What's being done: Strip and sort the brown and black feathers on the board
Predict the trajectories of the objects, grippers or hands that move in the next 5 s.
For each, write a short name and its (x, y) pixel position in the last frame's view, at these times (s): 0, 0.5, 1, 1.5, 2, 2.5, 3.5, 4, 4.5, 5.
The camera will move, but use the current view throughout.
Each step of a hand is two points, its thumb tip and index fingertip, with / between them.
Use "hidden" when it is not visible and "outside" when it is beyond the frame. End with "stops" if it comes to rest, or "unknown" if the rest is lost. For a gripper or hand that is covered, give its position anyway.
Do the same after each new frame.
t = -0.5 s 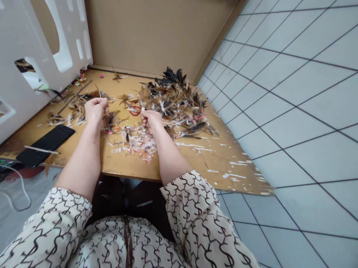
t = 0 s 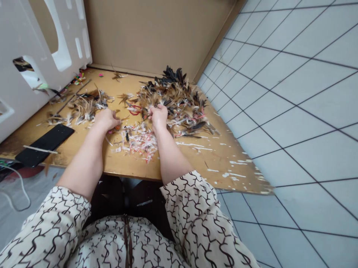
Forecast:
left hand: (120, 124)/(116, 121) (121, 116)/(119, 115) (134, 117)/(128, 116) (134, 119)/(129, 119) (135, 120)/(130, 119) (131, 117)/(127, 116) (135, 116)/(129, 115) (137, 117)/(131, 119) (134, 114)/(129, 114) (135, 117)/(130, 117)
right hand: (150, 106)/(155, 103) (137, 110)/(139, 110) (128, 112)/(133, 116) (131, 111)/(134, 114) (128, 112)/(131, 114) (135, 108)/(133, 110) (130, 109)/(131, 118) (130, 109)/(129, 116) (130, 108)/(129, 116) (130, 109)/(124, 111)

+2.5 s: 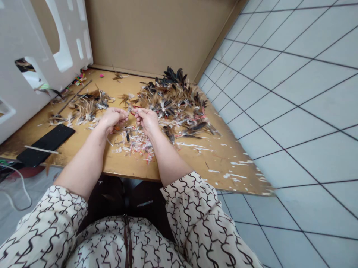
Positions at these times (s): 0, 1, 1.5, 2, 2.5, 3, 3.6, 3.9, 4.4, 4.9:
left hand: (131, 117)/(127, 117) (135, 116)/(129, 116) (137, 118)/(132, 120) (135, 115)/(129, 115) (135, 118)/(130, 118) (130, 116)/(129, 114) (126, 114)/(125, 113) (122, 113)/(121, 113) (123, 121)/(122, 119) (135, 116)/(131, 117)
right hand: (135, 108)/(133, 111) (130, 109)/(131, 118) (130, 110)/(130, 117) (130, 109)/(130, 116) (130, 110)/(125, 111) (127, 113)/(129, 111) (131, 110)/(136, 114) (133, 110)/(135, 112) (131, 113)/(133, 114) (132, 113)/(136, 113)

